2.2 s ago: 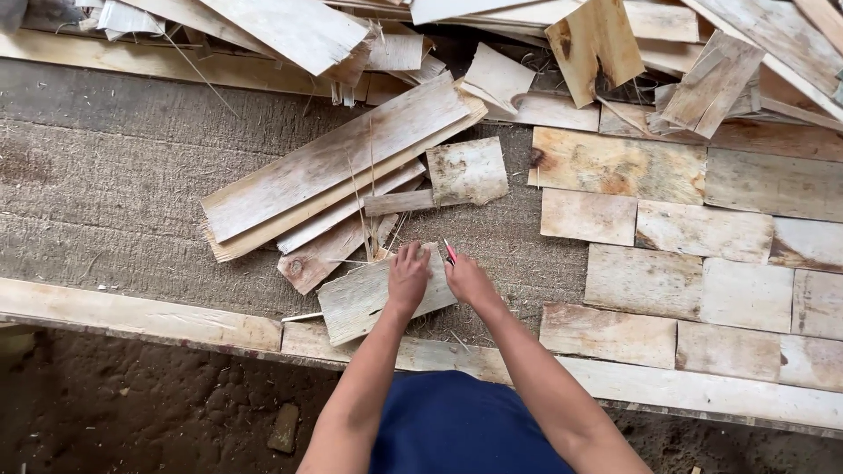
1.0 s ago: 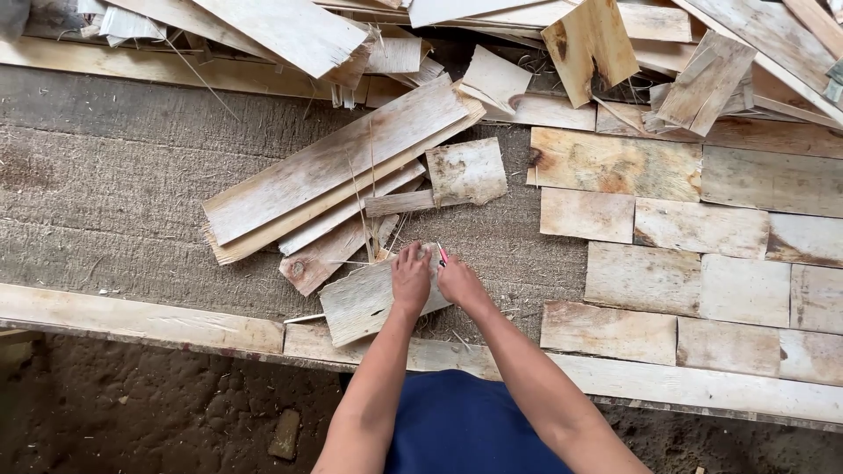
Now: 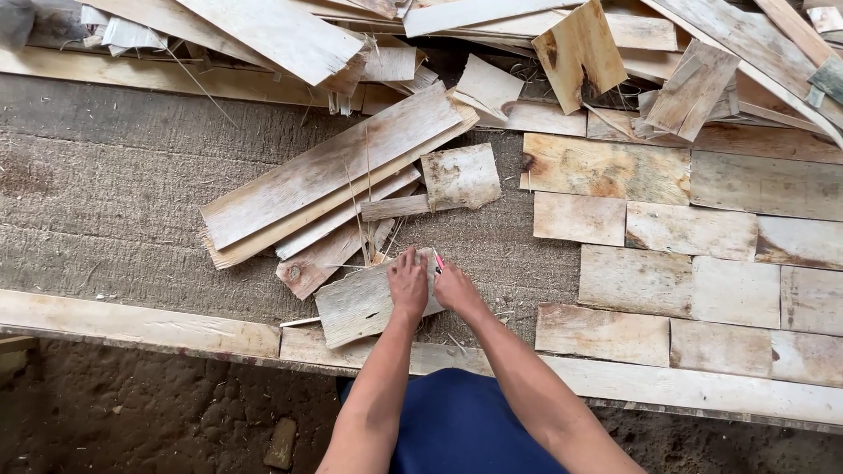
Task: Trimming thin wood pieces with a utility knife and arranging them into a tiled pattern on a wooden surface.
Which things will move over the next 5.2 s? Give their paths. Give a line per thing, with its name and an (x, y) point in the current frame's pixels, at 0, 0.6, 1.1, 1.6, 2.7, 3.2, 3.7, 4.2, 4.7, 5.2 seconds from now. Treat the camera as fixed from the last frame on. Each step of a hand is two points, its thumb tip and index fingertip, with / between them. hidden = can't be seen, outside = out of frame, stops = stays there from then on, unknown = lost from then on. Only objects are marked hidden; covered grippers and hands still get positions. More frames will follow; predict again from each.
red utility knife: (439, 265) (441, 269) (463, 274) (471, 299) (479, 313) (462, 296) (472, 292) (469, 287) (469, 294) (468, 301)
speckled grey-beige rectangular wood veneer piece: (381, 299) (378, 299) (383, 300) (390, 297) (390, 316) (386, 323) (402, 315) (416, 312) (426, 281) (424, 246)
left hand: (425, 281)/(424, 258) (421, 277)/(423, 257) (424, 277)/(413, 247) (434, 260)/(430, 259) (445, 273)/(444, 270) (440, 275)/(440, 273) (450, 275)/(451, 273) (404, 257)/(406, 248) (375, 243)/(371, 234) (401, 265)/(397, 250)
right hand: (430, 280)/(441, 283) (431, 290)/(444, 292) (462, 287)/(471, 287) (461, 268)/(460, 273) (458, 269)/(458, 269) (455, 271)/(454, 273) (467, 267)/(466, 267) (475, 259)/(452, 266) (448, 280)/(448, 279) (470, 266)/(462, 268)

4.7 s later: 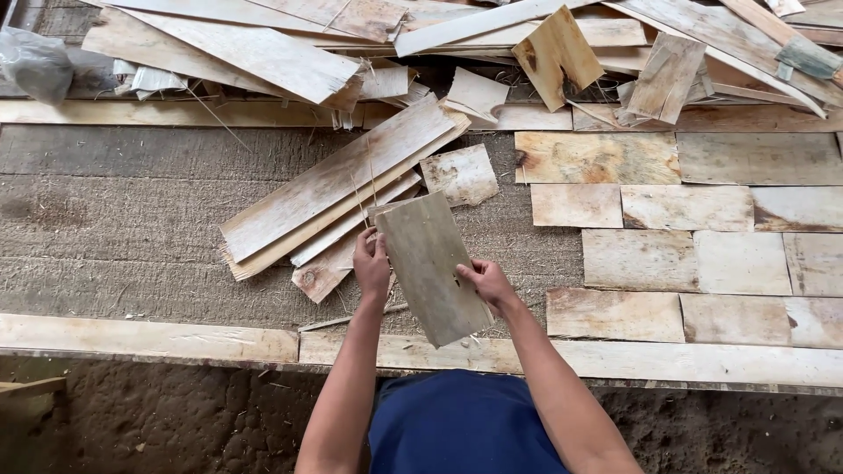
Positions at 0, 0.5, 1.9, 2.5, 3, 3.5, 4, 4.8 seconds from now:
red utility knife: (475, 280) (475, 286) (496, 291) (554, 299) (599, 294) (608, 271) stops
speckled grey-beige rectangular wood veneer piece: (432, 269) (427, 238) (413, 261) (475, 267) (513, 267) (521, 252) stops
left hand: (381, 236)/(377, 229) (407, 258)/(403, 245) (365, 231)/(382, 228) (416, 259)/(404, 244) (456, 266)/(444, 248) (470, 260)/(456, 236) (470, 265)/(457, 241) (470, 267)/(456, 241)
right hand: (452, 265)/(453, 266) (473, 251)/(466, 256) (471, 274)/(482, 277) (532, 279)/(540, 282) (581, 285)/(582, 280) (591, 265)/(590, 261) stops

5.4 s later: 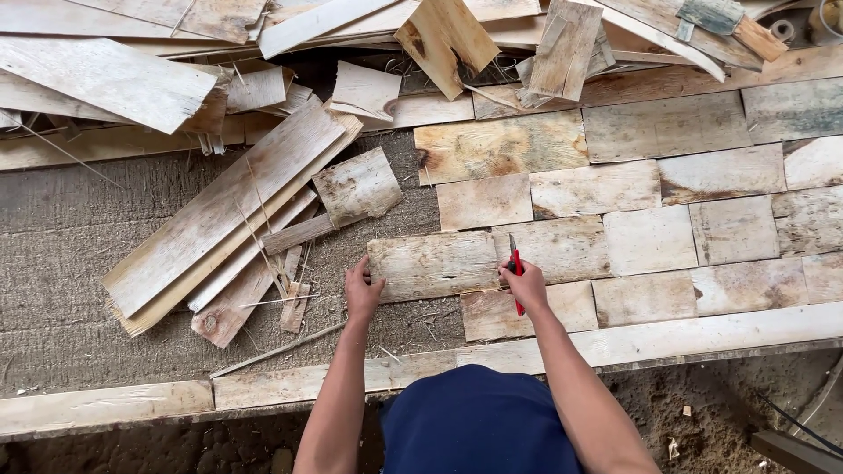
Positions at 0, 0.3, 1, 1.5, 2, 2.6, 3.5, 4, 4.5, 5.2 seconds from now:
red utility knife: (516, 271) (516, 271) (510, 268) (486, 259) (465, 282) (435, 304) (427, 306) (434, 302) stops
speckled grey-beige rectangular wood veneer piece: (433, 266) (433, 266) (427, 265) (408, 264) (376, 274) (381, 295) (378, 289) (402, 271) (386, 281) (379, 290)
left hand: (386, 282)/(368, 257) (384, 281)/(367, 257) (375, 286)/(360, 266) (416, 313)/(397, 268) (367, 286)/(356, 282) (370, 308)/(349, 292) (352, 291)/(361, 279) (384, 277)/(376, 263) (365, 280)/(356, 268) (370, 287)/(361, 265)
right hand: (499, 271)/(500, 267) (499, 271)/(500, 266) (494, 272)/(497, 262) (467, 256)/(474, 249) (434, 285)/(441, 279) (413, 307)/(420, 300) (405, 304)/(409, 295) (388, 301)/(393, 295) (415, 297)/(424, 288) (421, 293)/(424, 289)

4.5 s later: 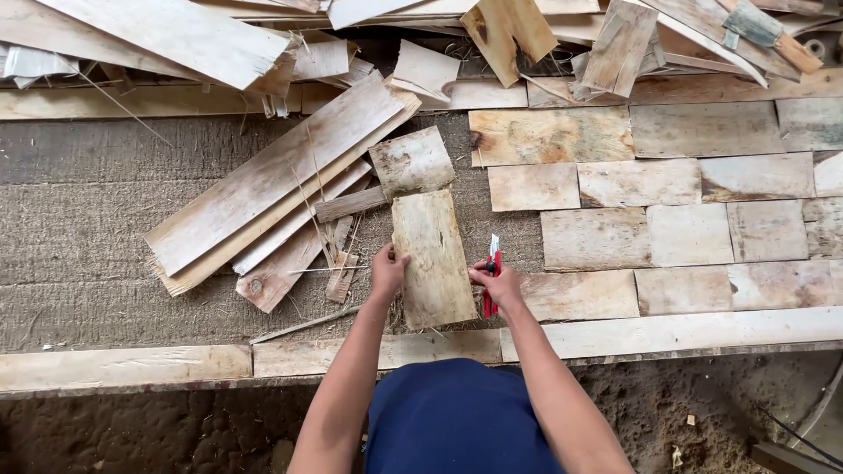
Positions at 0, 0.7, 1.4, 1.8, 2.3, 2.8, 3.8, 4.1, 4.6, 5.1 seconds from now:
red utility knife: (493, 275) (491, 277) (460, 228) (456, 240) (460, 248) (465, 263) (471, 281) (473, 288) (477, 301) (482, 320)
left hand: (413, 256)/(403, 245) (426, 260)/(419, 237) (448, 264)/(446, 234) (443, 264)/(445, 235) (449, 264)/(451, 231) (449, 263)/(450, 231) (456, 277)/(456, 246) stops
right hand: (468, 273)/(476, 265) (475, 269)/(476, 266) (448, 243)/(460, 245) (447, 255)/(458, 257) (452, 265)/(462, 267) (457, 278)/(466, 279) (463, 296)/(474, 298) (462, 305)/(474, 305) (470, 317)/(480, 317) (475, 334)/(484, 333)

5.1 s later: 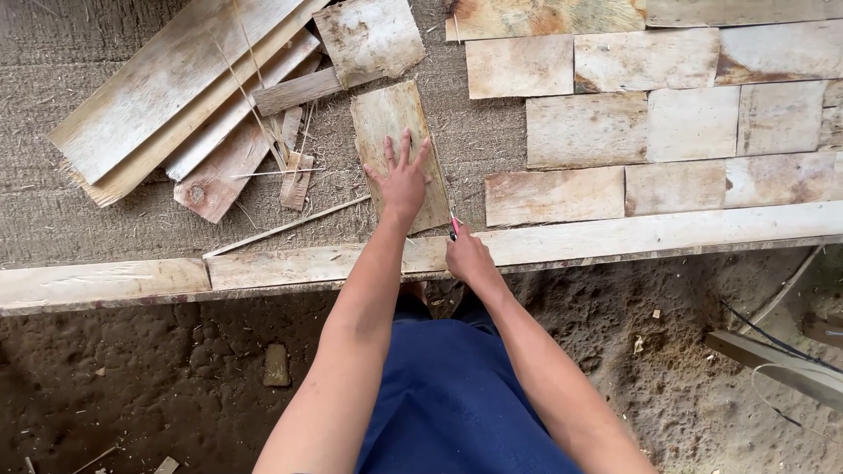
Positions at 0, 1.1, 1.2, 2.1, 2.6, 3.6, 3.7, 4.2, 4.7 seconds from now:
red utility knife: (454, 228) (467, 201) (466, 200) (463, 200) (415, 193) (484, 170) (483, 168) (537, 146) (558, 123)
speckled grey-beige rectangular wood veneer piece: (400, 158) (404, 165) (405, 165) (401, 164) (294, 134) (397, 200) (399, 191) (441, 147) (461, 133)
left hand: (429, 179)/(428, 142) (401, 197)/(370, 173) (402, 199)/(366, 174) (383, 177)/(378, 172) (310, 173)/(293, 163) (381, 168)/(388, 162) (383, 156)/(382, 140) (387, 144)/(359, 119) (406, 140)/(385, 115)
right hand: (446, 243)/(457, 242) (455, 219)/(467, 215) (455, 219)/(466, 216) (453, 216)/(459, 217) (393, 207)/(400, 204) (453, 181)/(466, 173) (458, 176)/(469, 176) (514, 143)/(522, 136) (536, 128)/(540, 121)

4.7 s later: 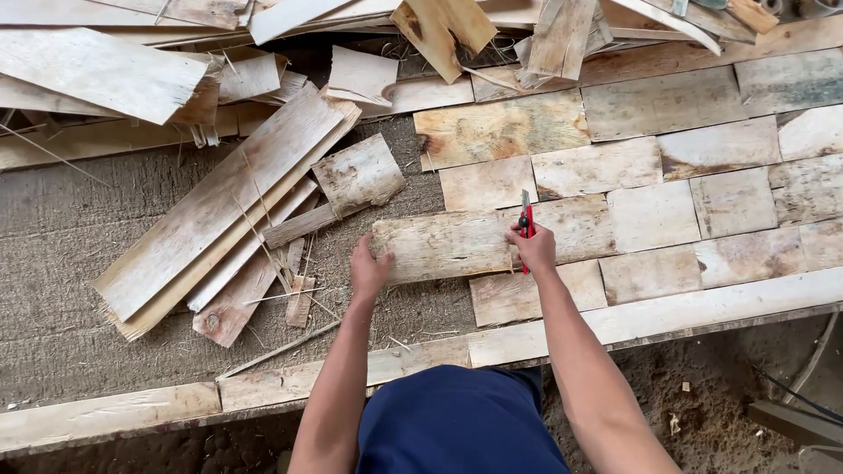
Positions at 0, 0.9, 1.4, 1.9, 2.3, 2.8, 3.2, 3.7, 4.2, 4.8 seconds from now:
red utility knife: (526, 230) (523, 235) (521, 235) (521, 234) (523, 235) (533, 242) (603, 273) (619, 275) (615, 274) (554, 252)
left hand: (394, 255)/(374, 235) (390, 264)/(372, 246) (390, 268)/(372, 251) (389, 267)/(373, 246) (389, 266)/(373, 244) (400, 260)/(394, 246) (474, 308)/(479, 279) (491, 332)/(483, 286) (491, 334)/(484, 287) (415, 294)/(376, 276)
right hand: (507, 236)/(510, 229) (504, 243)/(507, 236) (503, 245)/(506, 236) (505, 243)/(507, 236) (505, 244)/(509, 236) (516, 255)/(521, 250) (577, 282)/(586, 285) (594, 292)/(605, 292) (593, 293)/(604, 291) (537, 255)/(540, 258)

